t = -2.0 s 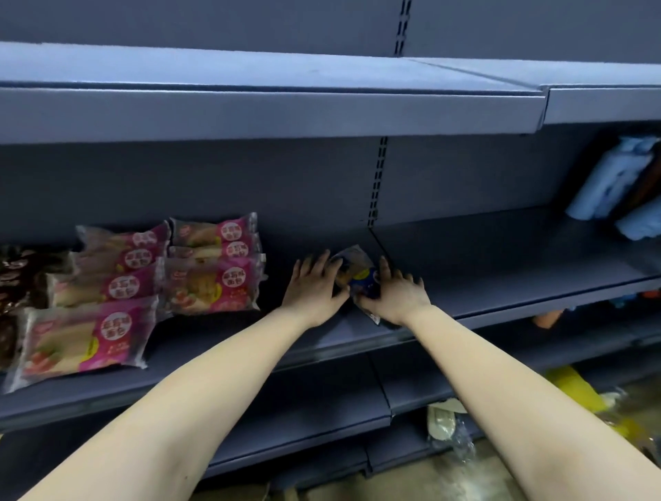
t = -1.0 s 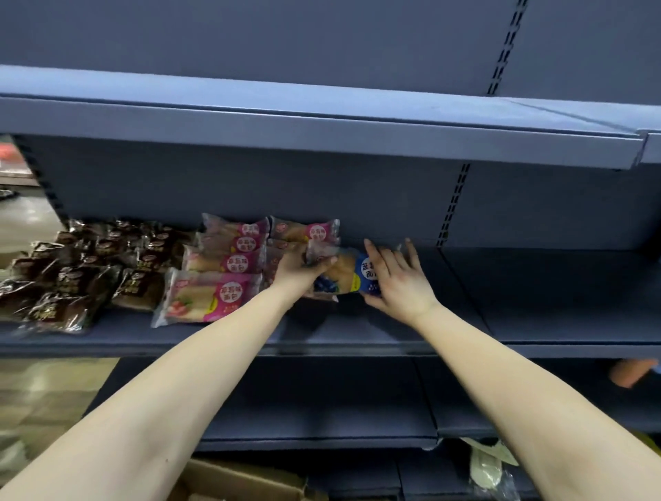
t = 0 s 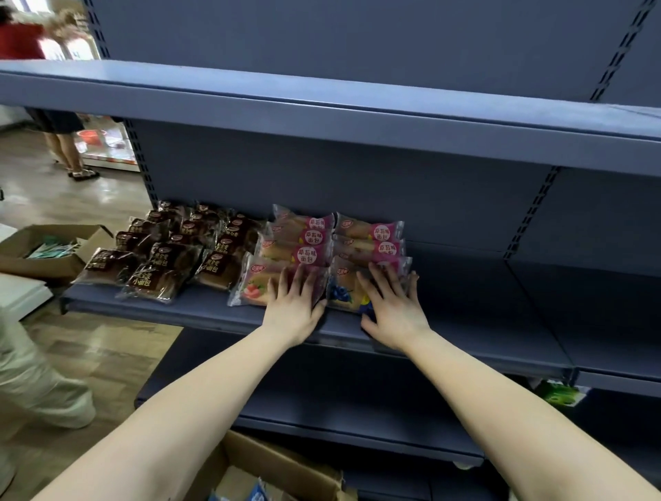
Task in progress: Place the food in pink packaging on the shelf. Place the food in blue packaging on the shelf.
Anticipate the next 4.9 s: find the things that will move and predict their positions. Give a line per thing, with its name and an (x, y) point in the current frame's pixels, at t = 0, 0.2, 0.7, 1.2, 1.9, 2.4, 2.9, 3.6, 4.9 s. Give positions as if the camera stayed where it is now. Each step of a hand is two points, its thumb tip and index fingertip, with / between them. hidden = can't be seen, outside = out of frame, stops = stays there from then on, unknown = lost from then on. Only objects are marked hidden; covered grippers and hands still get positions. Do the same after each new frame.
blue bread packet: hidden hidden hidden outside outside outside outside outside (54, 323)
blue bread packet: hidden hidden hidden outside outside outside outside (244, 489) (146, 307)
left hand: (326, 296)/(310, 271) (325, 304)/(307, 288) (323, 296)/(308, 279) (232, 354)/(231, 343) outside outside outside outside (91, 340)/(33, 309)
right hand: (362, 310)/(360, 268) (352, 310)/(356, 268) (352, 309)/(347, 275) (259, 379)/(257, 360) outside outside/(241, 500) outside outside/(250, 480) (130, 324)/(160, 278)

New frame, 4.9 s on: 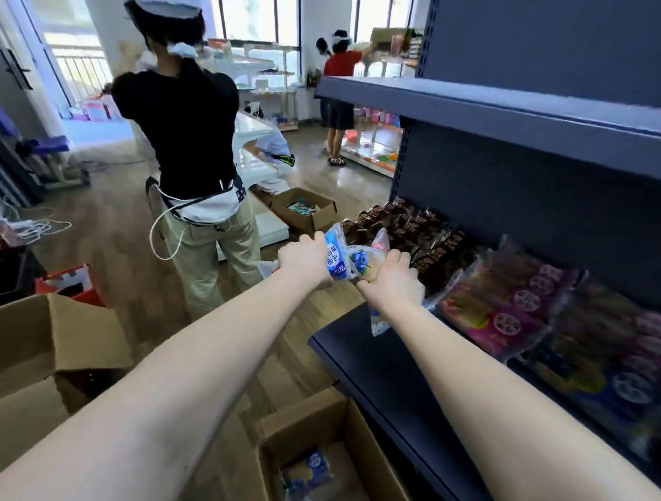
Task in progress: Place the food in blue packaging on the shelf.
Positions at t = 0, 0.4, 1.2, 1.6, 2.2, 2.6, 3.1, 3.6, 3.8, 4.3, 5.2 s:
blue bread packet: (322, 256) (502, 241) outside outside outside outside outside outside outside outside outside
blue bread packet: (374, 274) (592, 280) outside outside outside outside stops
left hand: (333, 279)/(315, 242) (511, 266)/(491, 213) outside outside outside outside outside outside outside outside outside
right hand: (358, 281)/(389, 257) (556, 287)/(631, 260) outside outside outside outside outside outside outside outside outside

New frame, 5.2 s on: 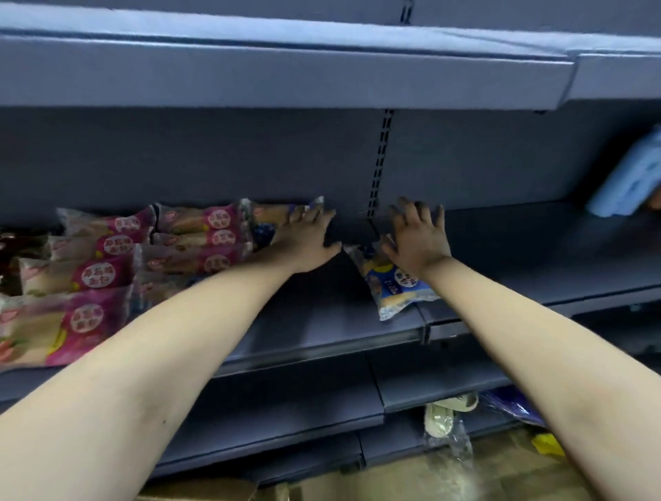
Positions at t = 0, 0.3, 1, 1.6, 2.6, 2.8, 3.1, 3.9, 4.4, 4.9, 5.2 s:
blue bread packet: (390, 279) (402, 285) (340, 267) (318, 252) (293, 243) stops
left hand: (339, 241)/(331, 204) (409, 283)/(407, 242) (347, 253)/(322, 237) (235, 232)/(232, 224) (197, 258)/(177, 229) (93, 293)/(70, 267) outside outside outside outside outside
right hand: (383, 235)/(393, 206) (430, 272)/(442, 249) (354, 286)/(357, 234) (332, 285)/(336, 243) (237, 238)/(235, 204) (124, 269)/(135, 243) outside outside outside outside outside

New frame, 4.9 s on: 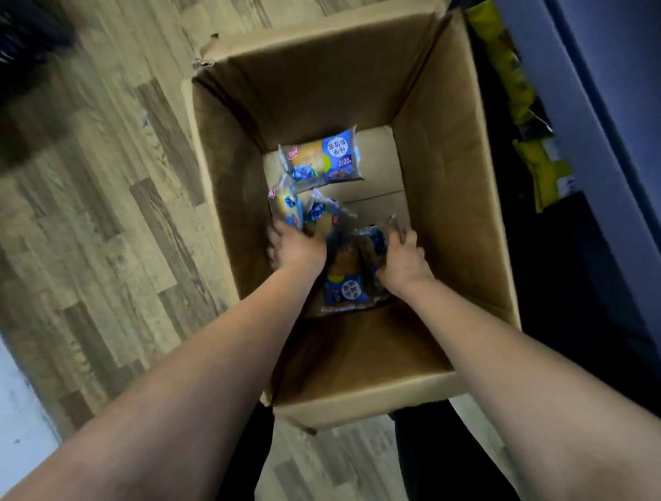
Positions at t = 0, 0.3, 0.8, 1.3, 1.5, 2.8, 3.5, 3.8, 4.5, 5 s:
blue bread packet: (288, 210) (290, 204) (309, 211) (275, 73) hidden hidden hidden hidden hidden hidden
blue bread packet: (379, 251) (378, 250) (380, 248) (380, 142) outside hidden hidden hidden hidden hidden
left hand: (319, 230)/(274, 217) (324, 220)/(276, 204) (335, 229)/(289, 201) (317, 113)/(206, 2) unknown
right hand: (378, 268)/(389, 225) (367, 266)/(381, 223) (370, 261)/(395, 214) (355, 157)/(419, 33) unknown

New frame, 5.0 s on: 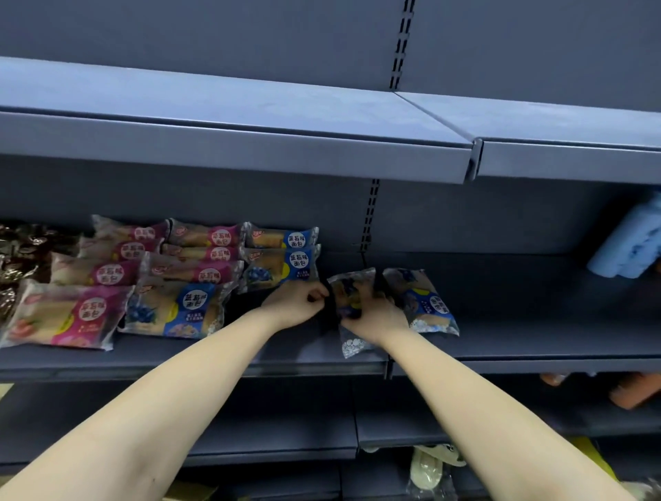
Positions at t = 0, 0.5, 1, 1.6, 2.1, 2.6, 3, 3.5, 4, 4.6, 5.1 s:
blue bread packet: (356, 308) (340, 298) (287, 284) (266, 284) (272, 286) stops
blue bread packet: (421, 302) (421, 302) (421, 302) (421, 302) (421, 302) (421, 302) (421, 305) (419, 315) (339, 299) (268, 305) (267, 305)
left hand: (322, 300)/(330, 294) (335, 291)/(328, 267) (255, 268)/(261, 267) (220, 280)/(209, 261) (221, 277)/(210, 257) (326, 263)/(326, 243) (411, 284)/(411, 262) (411, 284)/(407, 276) (318, 252)/(326, 251) (215, 288)/(209, 269) (211, 289)/(200, 269)
right hand: (340, 317)/(359, 285) (360, 329)/(363, 305) (302, 322)/(295, 273) (250, 309)/(248, 257) (237, 308)/(240, 263) (360, 275)/(373, 245) (414, 324)/(447, 288) (432, 351)/(451, 289) (350, 330)/(359, 278) (256, 331)/(244, 282) (246, 314)/(247, 270)

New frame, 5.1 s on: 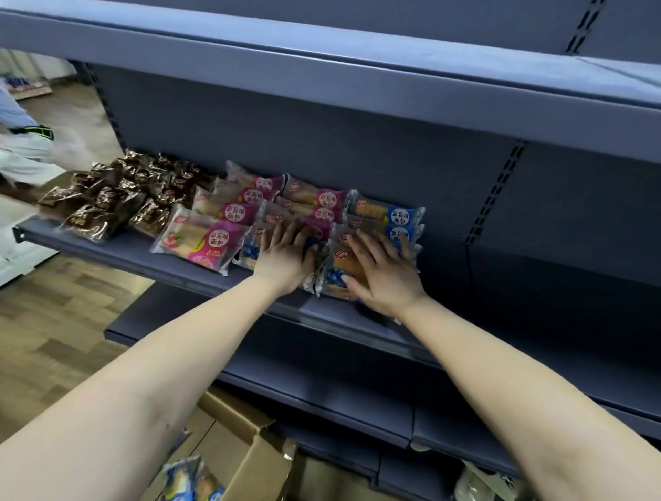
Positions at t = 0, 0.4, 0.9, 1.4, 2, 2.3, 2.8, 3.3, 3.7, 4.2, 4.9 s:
blue bread packet: (167, 445) (167, 445) (167, 445) (167, 445) (167, 445) (167, 445) (167, 440) (172, 447) (146, 418) (29, 323) (119, 206)
blue bread packet: (181, 481) (181, 481) (181, 481) (181, 481) (181, 481) (181, 481) (176, 483) (188, 485) (179, 439) (83, 345) (165, 243)
left hand: (313, 245)/(306, 224) (263, 272)/(257, 263) (170, 431)/(158, 408) (82, 478)/(72, 460) (94, 464)/(96, 455) (134, 459)/(129, 440) (165, 455)/(158, 428) (170, 459)/(157, 436) (143, 426)/(122, 402) (24, 350)/outside (102, 234)/(78, 176)
right hand: (344, 275)/(350, 235) (280, 283)/(281, 263) (225, 411)/(218, 392) (129, 453)/(127, 433) (129, 452)/(137, 429) (160, 485)/(166, 460) (159, 497)/(177, 463) (173, 485)/(185, 460) (169, 441)/(167, 415) (72, 352)/(62, 322) (152, 233)/(158, 202)

